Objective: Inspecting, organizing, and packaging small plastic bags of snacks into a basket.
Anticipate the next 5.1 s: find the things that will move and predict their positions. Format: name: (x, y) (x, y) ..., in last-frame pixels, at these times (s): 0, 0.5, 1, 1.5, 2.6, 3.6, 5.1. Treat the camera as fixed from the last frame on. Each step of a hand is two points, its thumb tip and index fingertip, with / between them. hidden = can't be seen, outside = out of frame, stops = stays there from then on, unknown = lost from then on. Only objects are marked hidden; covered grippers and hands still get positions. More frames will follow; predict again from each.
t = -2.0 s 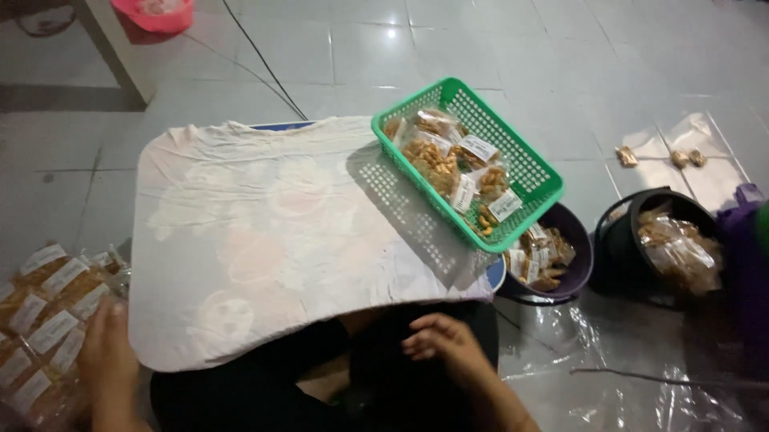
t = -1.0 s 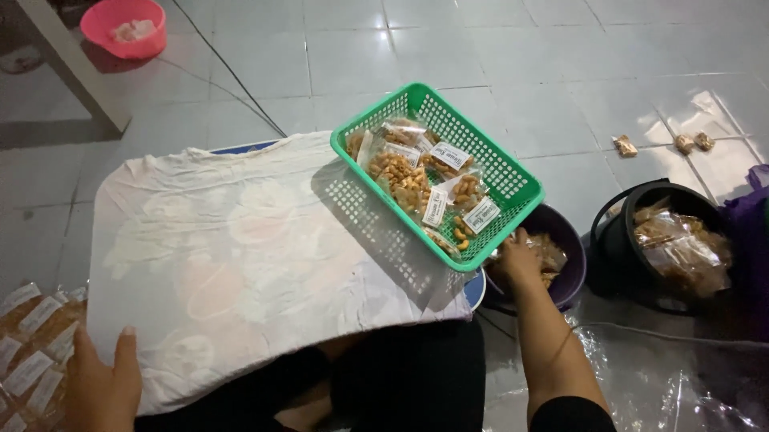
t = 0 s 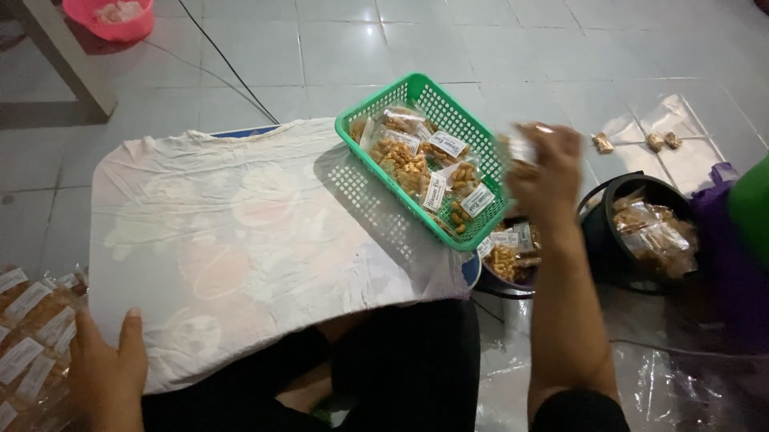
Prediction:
handful of snack packets: (524, 156) (453, 173) (453, 173) (453, 173) (453, 173) (453, 173) hidden
handful of snack packets: (507, 254) (507, 254) (516, 240) (522, 241) (512, 248) (541, 227) (436, 166)
right hand: (526, 153)/(518, 124) (532, 184)/(544, 175) (474, 242)/(482, 214) (478, 252)/(490, 230) (478, 249)/(489, 232) (545, 227)/(551, 220) (608, 300)/(614, 294)

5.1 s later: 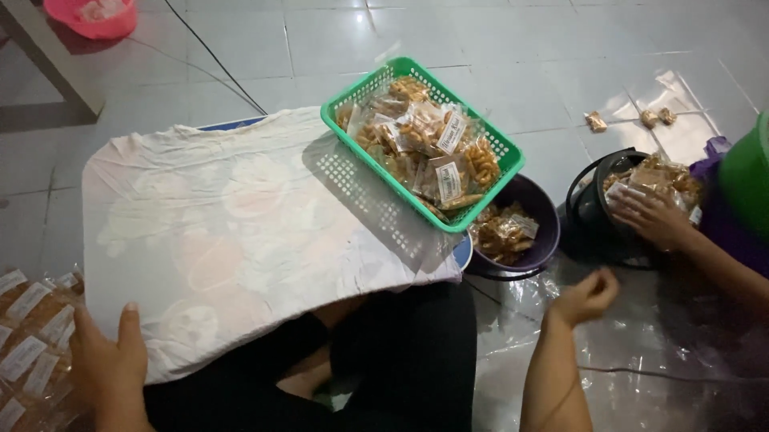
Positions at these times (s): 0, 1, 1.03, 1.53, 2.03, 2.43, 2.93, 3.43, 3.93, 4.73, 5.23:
large clear plastic bag: hidden (577, 357) (577, 356) (614, 367) (507, 239) (291, 275) (261, 297) (235, 327) (243, 250) (237, 265) (213, 272)
left hand: (130, 311)/(85, 312) (130, 312)/(82, 312) (130, 313)/(82, 312) (128, 315)/(81, 313) (128, 317)/(78, 317) (184, 295)/(184, 267) (190, 261)/(190, 250) (211, 285)/(234, 267) (142, 303)/(152, 289) (102, 272)/(113, 266) (67, 260)/(67, 262)
right hand: (598, 275)/(604, 269) (535, 337)/(563, 320) (540, 341)/(561, 324) (574, 301)/(577, 306) (363, 345)/(373, 344) (265, 402)/(274, 386) outside (255, 215)/(241, 127) (331, 117)/(333, 115) (351, 149)/(348, 151) (331, 210)/(332, 190)

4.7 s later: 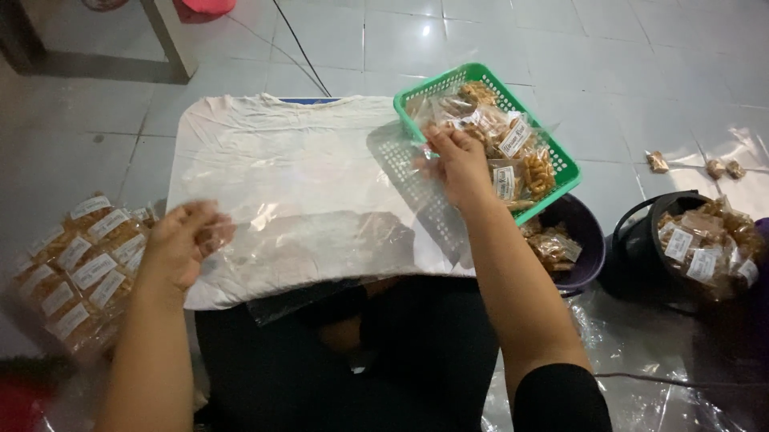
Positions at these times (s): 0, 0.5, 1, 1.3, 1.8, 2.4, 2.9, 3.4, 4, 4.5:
large clear plastic bag: (318, 216) (294, 220) (290, 153) (327, 195) (313, 206) (323, 207) (311, 194) stops
small labeled snack packet: hidden hidden hidden (540, 174) (540, 174) (540, 174) (542, 169) (472, 183) (379, 251) (391, 247)
left hand: (201, 202)/(206, 200) (174, 187)/(173, 189) (73, 131)/(82, 104) (143, 195)/(141, 188) (304, 204)/(283, 182) (320, 187)/(323, 159) (351, 215)/(333, 184) (408, 223)/(394, 182) (376, 220)/(377, 216) (380, 234)/(398, 259)
right hand: (434, 132)/(430, 135) (402, 186)/(404, 170) (444, 156)/(453, 151) (404, 241)/(411, 243) (365, 251)/(373, 253) (357, 278)/(348, 267) (529, 183)/(559, 156) (459, 204)/(484, 167) (390, 269)/(390, 256) (401, 242)/(408, 218)

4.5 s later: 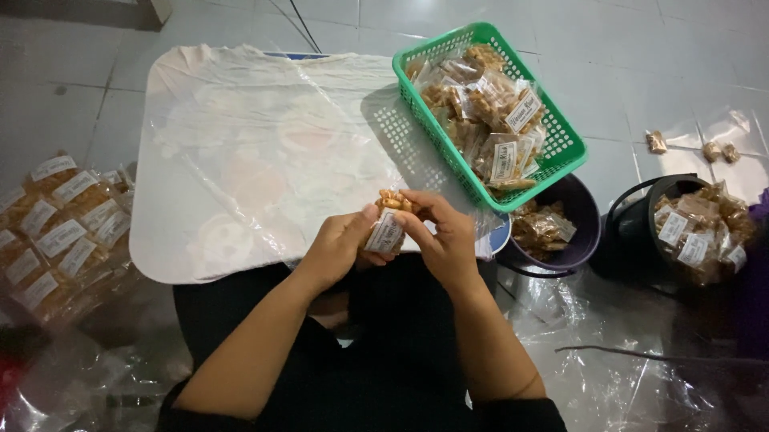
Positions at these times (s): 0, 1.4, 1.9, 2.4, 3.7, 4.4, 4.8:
large clear plastic bag: (297, 162) (297, 162) (297, 162) (297, 162) (278, 155) (274, 164) (269, 168)
small labeled snack packet: (387, 223) (409, 217) (385, 217) (363, 196) (292, 119) (282, 107) (269, 92)
left hand: (374, 209)/(391, 235) (342, 225)/(328, 184) (328, 204)/(332, 183) (332, 199)/(336, 180) (326, 275)/(343, 202) (305, 244)/(322, 222) (311, 240)/(331, 221)
right hand: (396, 217)/(404, 192) (413, 219)/(435, 200) (394, 218)/(403, 203) (382, 222)/(378, 204) (301, 172)/(292, 135) (288, 160)/(277, 125) (277, 138)/(262, 112)

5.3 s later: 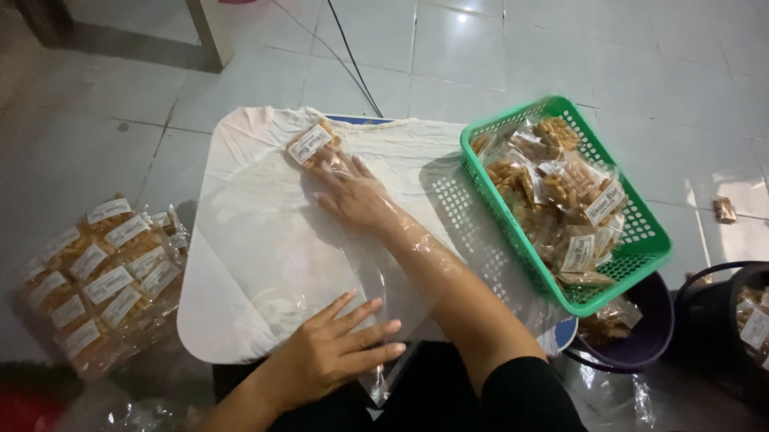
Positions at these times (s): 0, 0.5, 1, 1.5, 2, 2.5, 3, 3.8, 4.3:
large clear plastic bag: (318, 252) (342, 246) stops
small labeled snack packet: hidden hidden hidden hidden hidden hidden hidden (557, 220) (556, 188)
small labeled snack packet: (603, 203) (603, 203) (603, 203) (603, 203) (607, 204) (591, 196) (602, 201) (634, 253) (634, 253)
left hand: (374, 366)/(399, 346) (339, 208)/(329, 161) (336, 209)/(323, 168) (367, 236)/(349, 191) (374, 243)/(354, 202) (373, 245)/(354, 203) (377, 247)/(357, 201) (404, 289)/(388, 240) (440, 312)/(427, 256)
right hand: (322, 197)/(311, 167) (306, 206)/(305, 168) (362, 255)/(352, 217) (588, 276)/(586, 255) (574, 222)/(620, 204) (570, 199)/(577, 181) (597, 214)/(594, 196) (541, 228)/(563, 204) (549, 209)/(554, 209)

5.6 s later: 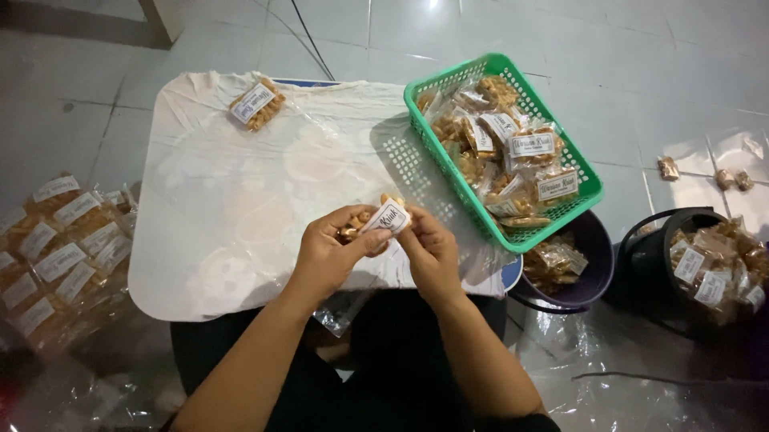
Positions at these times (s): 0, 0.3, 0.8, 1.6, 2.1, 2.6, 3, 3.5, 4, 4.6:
small labeled snack packet: (379, 222) (370, 223) (380, 225) (380, 276) (417, 257) (422, 258) (412, 248) (402, 236) stops
left hand: (392, 239)/(380, 214) (378, 238)/(367, 205) (361, 225)/(350, 189) (370, 264)/(367, 204) (373, 276)/(362, 228) (363, 259)/(365, 230) (364, 247)/(369, 219) (371, 254)/(366, 216) (380, 256)/(371, 212) (382, 253)/(372, 209)
right hand: (397, 229)/(395, 212) (389, 247)/(380, 228) (388, 230)/(398, 198) (392, 269)/(391, 246) (433, 257)/(430, 246) (434, 255)/(434, 246) (428, 248)/(429, 237) (418, 237)/(416, 227) (427, 236)/(421, 226) (430, 238)/(423, 231)

